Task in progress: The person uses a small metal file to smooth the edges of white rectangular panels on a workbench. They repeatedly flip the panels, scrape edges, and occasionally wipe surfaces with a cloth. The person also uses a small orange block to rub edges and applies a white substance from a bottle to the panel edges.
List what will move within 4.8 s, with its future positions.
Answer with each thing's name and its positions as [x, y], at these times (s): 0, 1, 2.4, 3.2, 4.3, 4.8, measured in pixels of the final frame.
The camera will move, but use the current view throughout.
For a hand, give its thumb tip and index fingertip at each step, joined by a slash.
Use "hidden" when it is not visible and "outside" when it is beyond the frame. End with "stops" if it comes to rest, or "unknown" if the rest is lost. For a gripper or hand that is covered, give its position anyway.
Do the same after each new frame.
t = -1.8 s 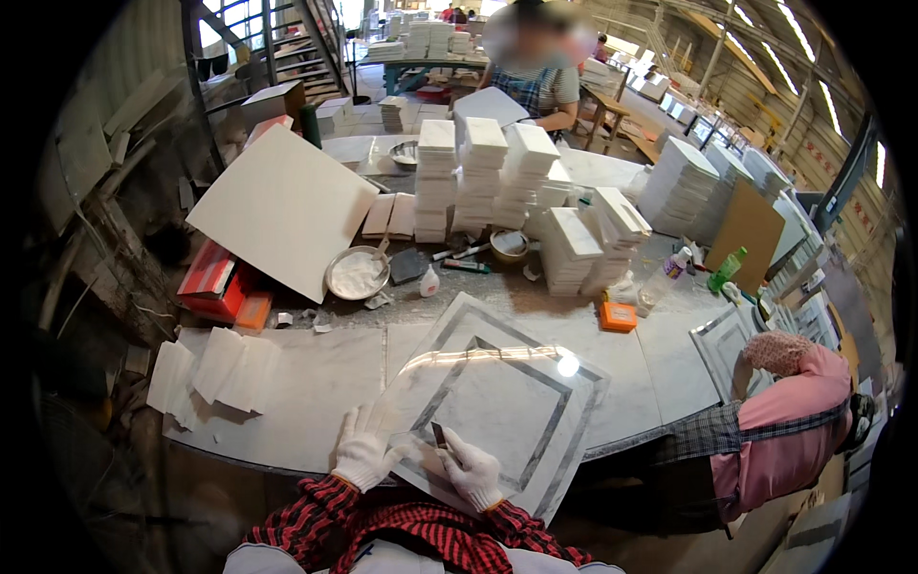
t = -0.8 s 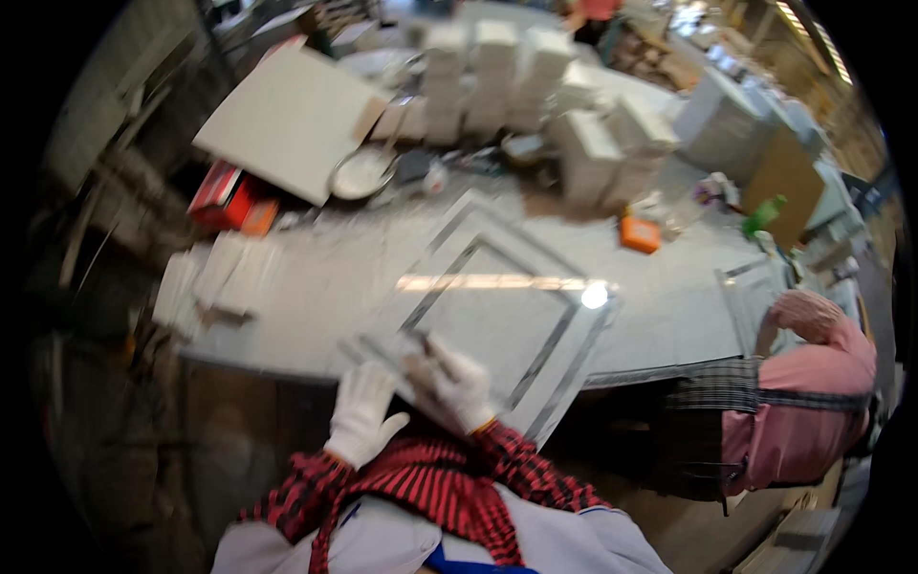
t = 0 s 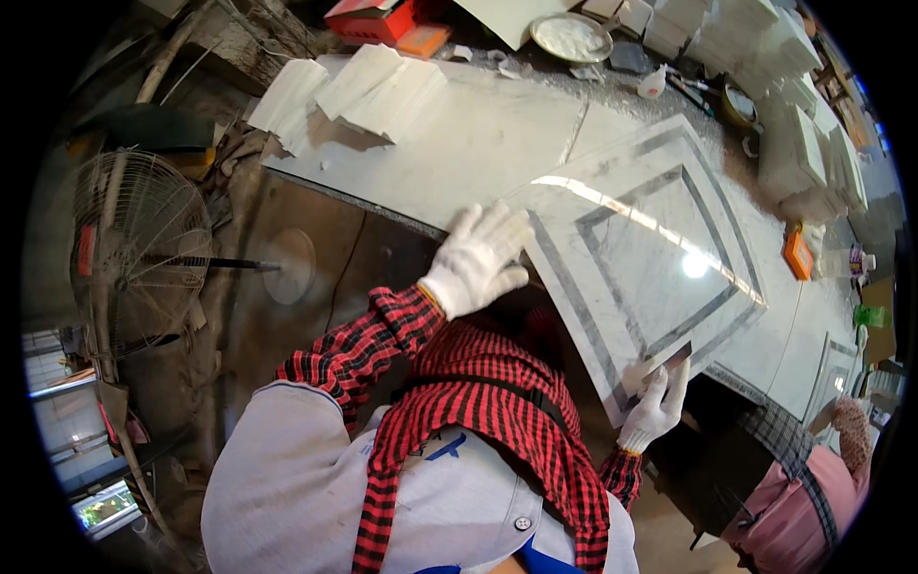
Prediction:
square marble panel with grey inlay: [645, 265] [642, 265] [643, 261] [650, 265] [658, 278] [651, 285]
small flat metal file: [677, 357] [694, 355] [705, 356] [594, 112] hidden hidden
left hand: [518, 271]/[522, 226] [557, 326]/[583, 285] [484, 221]/[481, 189] [564, 311]/[549, 330] [582, 329]/[589, 341] [555, 299]/[572, 299]
right hand: [661, 371]/[683, 356] [681, 367]/[698, 356] [697, 362]/[706, 352] [608, 126]/[610, 117] [606, 370]/[617, 345] [613, 387]/[624, 365]

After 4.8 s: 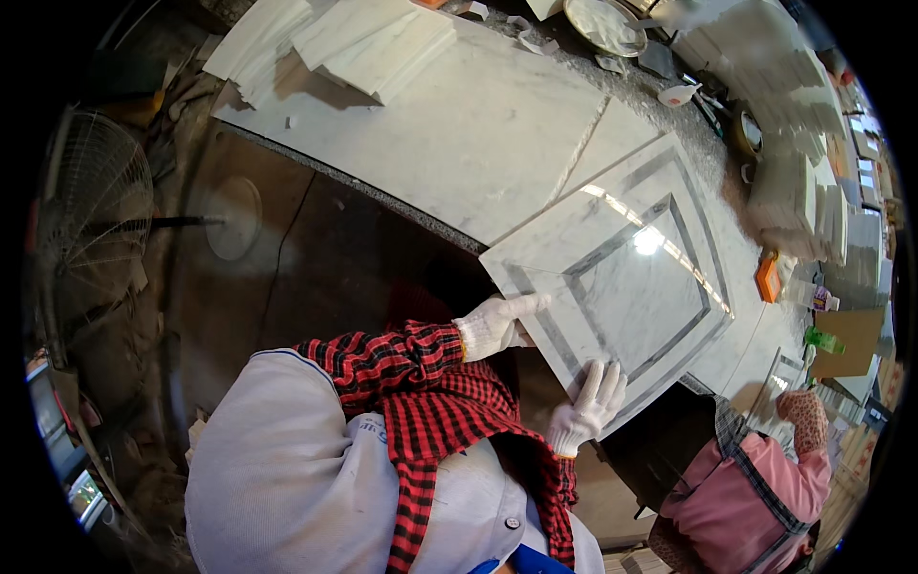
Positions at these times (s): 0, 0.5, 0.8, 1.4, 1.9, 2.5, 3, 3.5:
square marble panel with grey inlay: [631, 287] [667, 295] [718, 288] [809, 270] [808, 231] [793, 220] [818, 237] [655, 304]
left hand: [543, 296]/[555, 294] [591, 374]/[605, 340] [667, 353]/[665, 324] [831, 253]/[855, 227] unknown
right hand: [584, 380]/[599, 363] [642, 424]/[656, 403] [717, 438]/[738, 414] [833, 380]/[847, 352] [851, 343]/[866, 313] [789, 352]/[794, 344] [823, 384]/[818, 364] [704, 413]/[700, 384]

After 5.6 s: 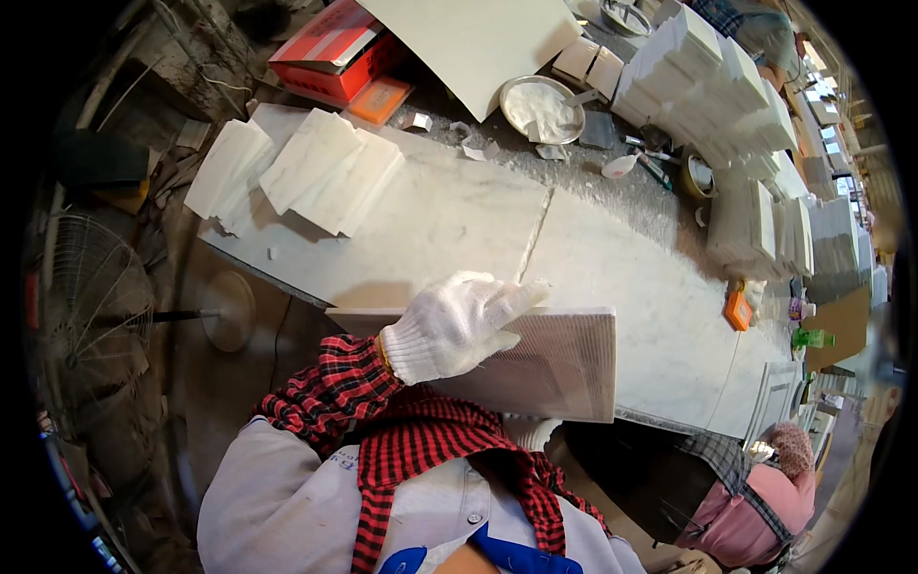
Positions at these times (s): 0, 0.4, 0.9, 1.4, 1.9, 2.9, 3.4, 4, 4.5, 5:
square marble panel with grey inlay: [516, 366] [520, 374] [511, 382] [505, 387] stops
small flat metal file: hidden hidden hidden hidden [554, 135] [612, 176] [656, 356] [631, 378] [632, 385] [631, 387]
left hand: [507, 339]/[540, 296] [548, 336]/[601, 313] [549, 344]/[598, 304] [565, 359]/[601, 316] [565, 366]/[595, 333] [566, 360]/[616, 299] [558, 371]/[608, 301] [563, 364]/[613, 303] [571, 357]/[617, 305] [569, 357]/[615, 308]
right hand: [560, 412]/[537, 391] [564, 406]/[541, 386] [692, 431]/[681, 414] [553, 144]/[566, 129] [561, 144]/[556, 132] [640, 216]/[627, 192] [674, 409]/[672, 375] [638, 432]/[648, 401] [633, 437]/[648, 407] [630, 439]/[646, 409]

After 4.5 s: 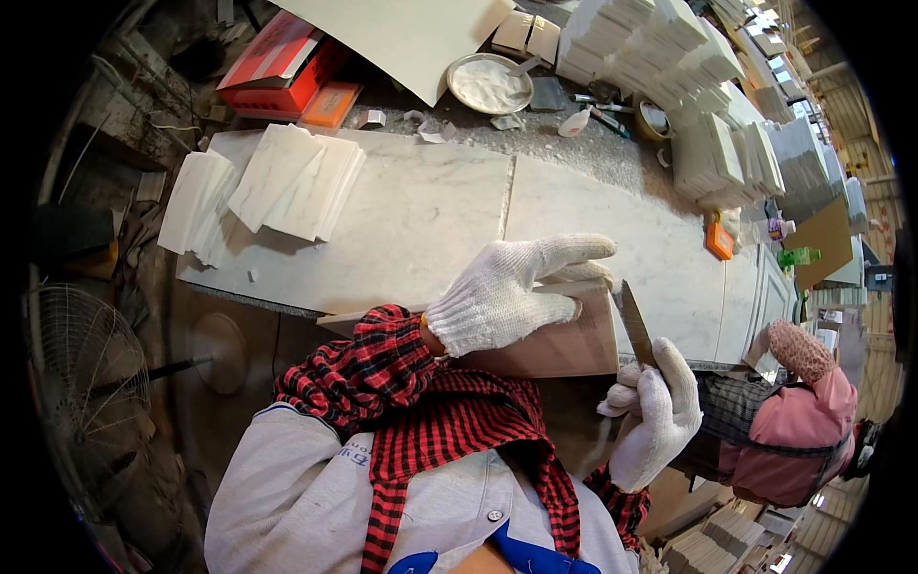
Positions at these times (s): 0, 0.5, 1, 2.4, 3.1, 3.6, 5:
square marble panel with grey inlay: [516, 352] [516, 352] [516, 352] [548, 337] [551, 326] [552, 322] [511, 355]
small white glue bottle: [574, 123] [574, 123] [574, 123] [574, 123] [574, 123] [566, 122] [657, 318]
left hand: [571, 308]/[603, 248] [569, 308]/[603, 251] [569, 308]/[604, 252] [552, 318]/[568, 261] [551, 330]/[567, 281] [527, 330]/[543, 278] [559, 316]/[594, 233]
right hand: [650, 373]/[656, 342] [647, 377]/[655, 344] [653, 379]/[660, 347] [519, 125]/[517, 111] [598, 160]/[613, 148] [549, 137]/[557, 128] [676, 302]/[652, 292]

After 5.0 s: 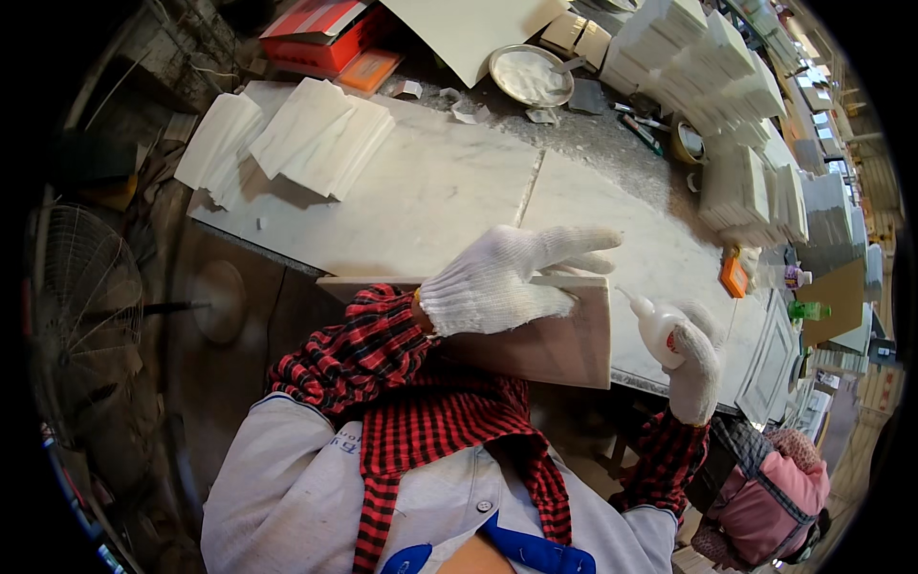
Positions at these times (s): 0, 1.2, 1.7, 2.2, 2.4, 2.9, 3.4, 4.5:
square marble panel with grey inlay: [502, 344] [501, 344] [500, 344] [500, 344] [500, 345] [499, 346] [500, 346] [519, 331]
small white glue bottle: [660, 330] [659, 327] [662, 325] [660, 326] [660, 326] [660, 324] [702, 285] [631, 150]
right hand: [682, 323]/[659, 309] [675, 326]/[662, 320] [679, 325]/[668, 320] [678, 326]/[668, 323] [677, 325]/[671, 318] [678, 323]/[669, 317] [716, 289]/[701, 279] [636, 180]/[657, 175]

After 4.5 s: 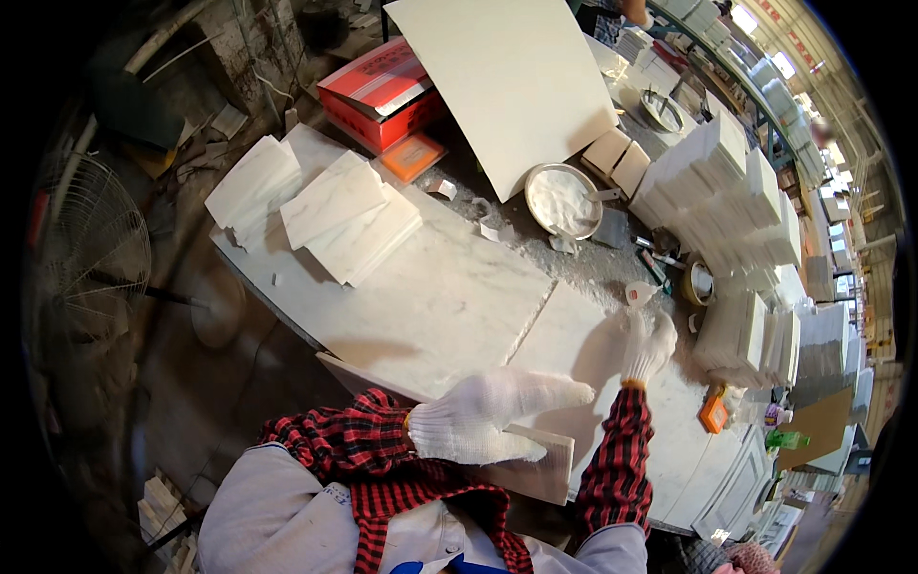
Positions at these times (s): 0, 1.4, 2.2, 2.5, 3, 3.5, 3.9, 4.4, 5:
square marble panel with grey inlay: [488, 462] [484, 463] [483, 462] [484, 464] [480, 463] [481, 462] [486, 465] [471, 464] [473, 436]
small flat metal file: hidden [580, 229] [615, 287] [630, 402] [610, 434] [619, 401] [607, 247] hidden hidden
left hand: [537, 455]/[586, 396] [540, 441]/[583, 380] [534, 442]/[576, 387] [532, 444]/[573, 399] [531, 442]/[577, 386] [530, 442]/[578, 382] [530, 440]/[570, 378] [538, 443]/[579, 381] [474, 343]/[497, 313]
right hand: [639, 315]/[660, 312] [599, 244]/[594, 234] [643, 311]/[633, 291] [659, 415]/[648, 398] [640, 450]/[634, 437] [647, 419]/[637, 402] [621, 253]/[615, 240] [602, 368]/[585, 344] [538, 453]/[546, 449]

